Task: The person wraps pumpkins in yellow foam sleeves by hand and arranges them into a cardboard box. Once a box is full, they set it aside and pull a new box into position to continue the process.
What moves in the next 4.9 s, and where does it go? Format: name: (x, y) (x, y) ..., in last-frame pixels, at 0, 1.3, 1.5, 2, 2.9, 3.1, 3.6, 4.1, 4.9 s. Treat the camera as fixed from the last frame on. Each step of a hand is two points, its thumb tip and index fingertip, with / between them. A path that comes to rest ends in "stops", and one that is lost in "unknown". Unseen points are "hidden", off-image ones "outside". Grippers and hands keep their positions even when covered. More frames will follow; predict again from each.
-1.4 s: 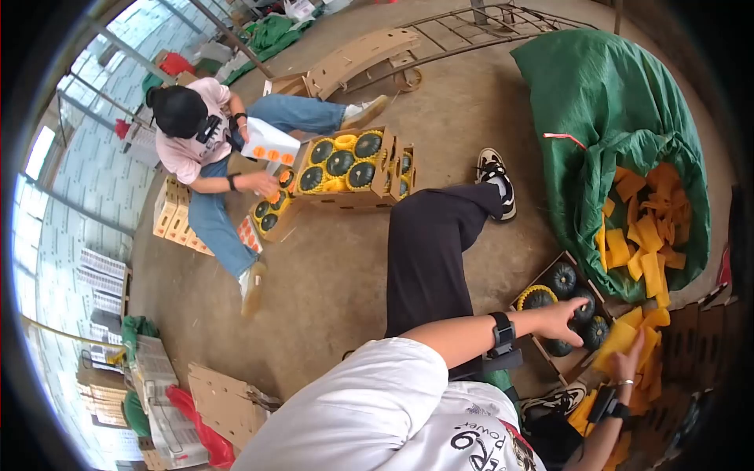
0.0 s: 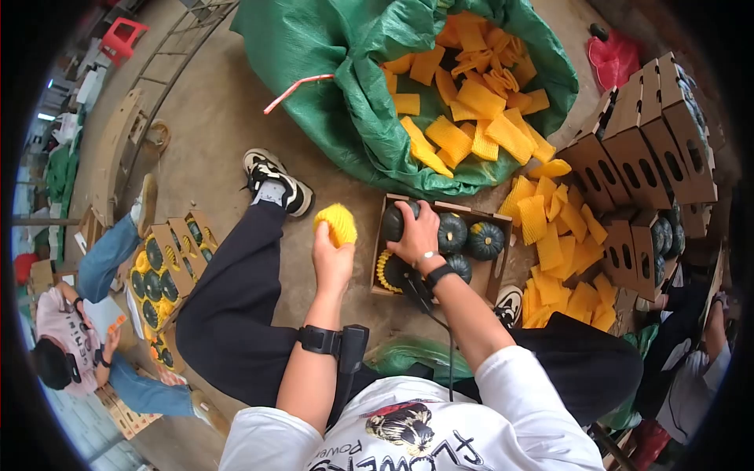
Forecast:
dark green pumpkin: (401, 220) (396, 230) (415, 209) (410, 217) (406, 222) stops
dark green pumpkin: (456, 268) (456, 268) (456, 268) (456, 268) (456, 268) (456, 268) (456, 268) (462, 271) (456, 299)
yellow foam sleeve: (336, 225) (402, 236) (424, 213) (424, 222) (406, 224) stops
yellow foam sleeve: hidden hidden hidden hidden (451, 332) (420, 363) (441, 315) (412, 259) (463, 319)
left hand: (349, 237)/(335, 217) (405, 247)/(393, 209) (424, 232)/(419, 196) (423, 245)/(425, 207) (465, 320)/(472, 288) (445, 343)/(443, 334) (444, 325)/(447, 315) (415, 266)/(417, 251) (468, 325)/(460, 284)
right hand: (393, 241)/(401, 202) (404, 264)/(413, 246) (399, 280)/(393, 253) (402, 276)/(403, 259) (470, 316)/(467, 301) (439, 351)/(435, 344) (446, 303)/(450, 292) (455, 288)/(467, 255) (496, 296)/(492, 289)

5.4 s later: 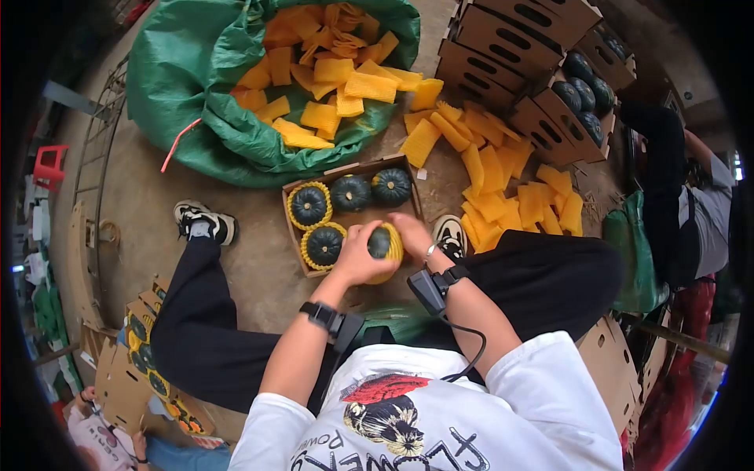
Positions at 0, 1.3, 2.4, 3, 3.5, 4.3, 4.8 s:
dark green pumpkin: (379, 246) (399, 221) stops
dark green pumpkin with yellow marks: (350, 193) (350, 193) (346, 206) (368, 270) (347, 245) (346, 244) (369, 259)
yellow foam sleeve: (390, 251) (390, 230) stops
yellow foam sleeve: hidden (355, 285) (298, 218) (332, 252) (344, 249) (346, 246) (380, 259)
left hand: (395, 265)/(380, 221) (366, 263)/(362, 252) (325, 226)/(315, 206) (348, 285)/(350, 235) (344, 251)/(325, 224) (343, 262)/(332, 218) (382, 282)/(357, 225)
right hand: (395, 216)/(388, 218) (370, 270)/(370, 263) (356, 182)/(342, 180) (370, 232)/(357, 233) (381, 204)/(364, 210) (369, 227)/(369, 223) (371, 225)/(353, 234)

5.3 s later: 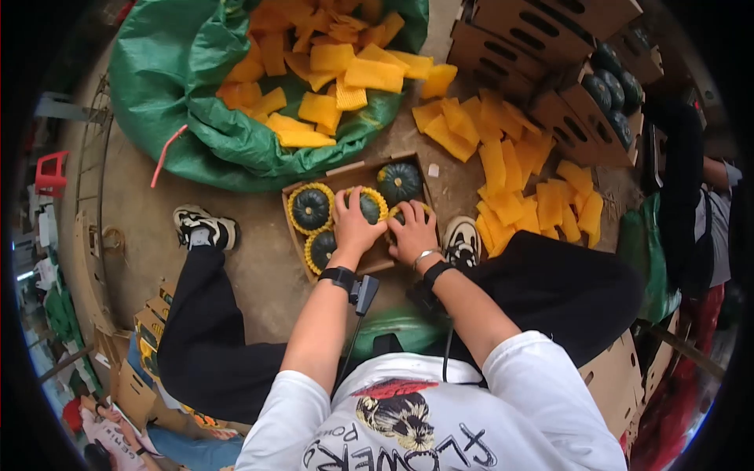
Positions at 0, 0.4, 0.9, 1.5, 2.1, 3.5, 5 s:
dark green pumpkin: (399, 183) (399, 183) (399, 183) (399, 183) (399, 183) (390, 207) (398, 173)
yellow foam sleeve: hidden hidden hidden hidden (424, 203) (352, 225) (409, 174)
left hand: (381, 221)/(358, 188) (382, 231)/(369, 192) (356, 256)/(333, 217) (341, 238)/(331, 208) (355, 219)/(341, 197) (352, 228)/(357, 205) (418, 187)/(398, 150)
right hand: (396, 248)/(392, 222) (396, 242)/(395, 223) (360, 230)/(337, 207) (358, 222)/(351, 190) (422, 186)/(423, 173) (413, 199)/(397, 173) (403, 223)/(405, 212)

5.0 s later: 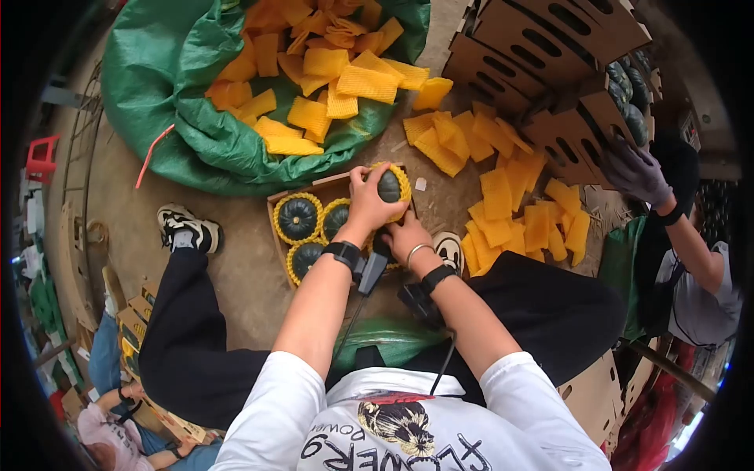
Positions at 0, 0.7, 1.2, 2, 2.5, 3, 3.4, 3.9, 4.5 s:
yellow foam sleeve: (448, 139) (448, 139) (359, 297) (335, 268) (350, 266) (362, 264) hidden hidden hidden
yellow foam sleeve: (436, 153) (436, 153) (436, 153) (436, 153) (436, 153) (422, 144) (361, 321) (373, 370) (327, 299)
left hand: (404, 203)/(387, 164) (385, 239)/(384, 205) (361, 292)/(352, 233) (339, 280)/(337, 267) (349, 267)/(351, 257) (359, 273)/(363, 261) (331, 270)/(327, 233) (353, 329)/(352, 318) (324, 279)/(322, 262)
right hand: (388, 238)/(390, 226) (446, 126)/(453, 105) (358, 284)/(350, 262) (340, 306)/(341, 278) (355, 276)/(353, 268) (433, 147)/(437, 136) (337, 258)/(336, 215) (338, 304)/(336, 294) (336, 282)/(333, 255)

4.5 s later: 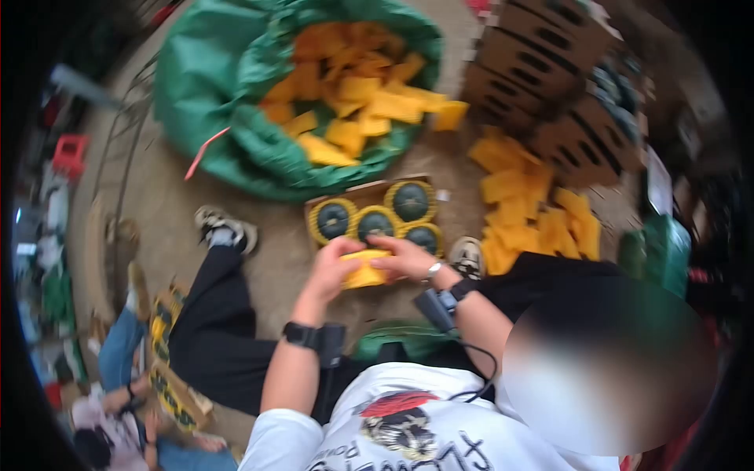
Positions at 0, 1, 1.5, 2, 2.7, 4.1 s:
yellow foam sleeve: (365, 267) (380, 188) (377, 203) (377, 203) hidden hidden
cardboard box of pumpkins: (616, 113) (616, 113) (628, 125) (568, 173) (366, 230) (367, 226)
bunch of yellow foam sleeves: hidden (385, 103) (385, 103) (385, 103) (385, 103) (467, 113)
dark green pumpkin: (631, 133) (631, 133) (631, 133) (599, 195) (409, 241) (391, 226)
dark green pumpkin: (634, 102) (634, 102) (634, 102) (588, 142) (405, 191) (401, 186)
left hand: (360, 262)/(359, 248) (370, 203)/(372, 193) (467, 236)/(465, 232) (525, 198)/(521, 182) (323, 266)/(311, 255) (480, 127)/(452, 108)
right hand: (371, 262)/(368, 245) (533, 87)/(534, 78) (632, 168)/(631, 170) (631, 154)/(637, 153) (422, 210)/(430, 205) (497, 119)/(503, 99)

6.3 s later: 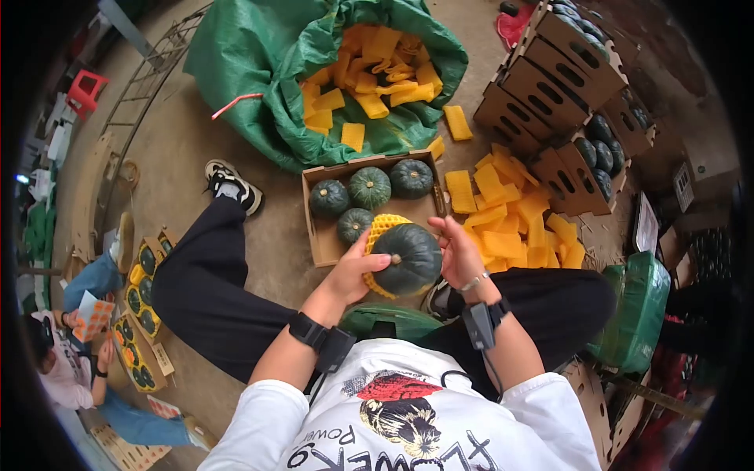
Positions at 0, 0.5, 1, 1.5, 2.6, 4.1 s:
dark green pumpkin: (405, 259) (400, 247) (402, 237) (432, 203) (423, 219) hidden
yellow foam sleeve: (383, 241) (400, 249) (404, 238) (441, 212) (423, 220) hidden
yellow foam sleeve: hidden hidden hidden hidden (412, 286) (371, 186)
left hand: (396, 261)/(395, 224) (393, 252)/(378, 220) (394, 226)/(385, 221) (441, 225)/(432, 184) (410, 272)/(415, 250) (397, 208)/(382, 182)
right hand: (443, 224)/(426, 223) (430, 233)/(415, 213) (441, 220)/(407, 218) (446, 221)/(449, 215) (416, 266)/(413, 258) (400, 207)/(399, 161)

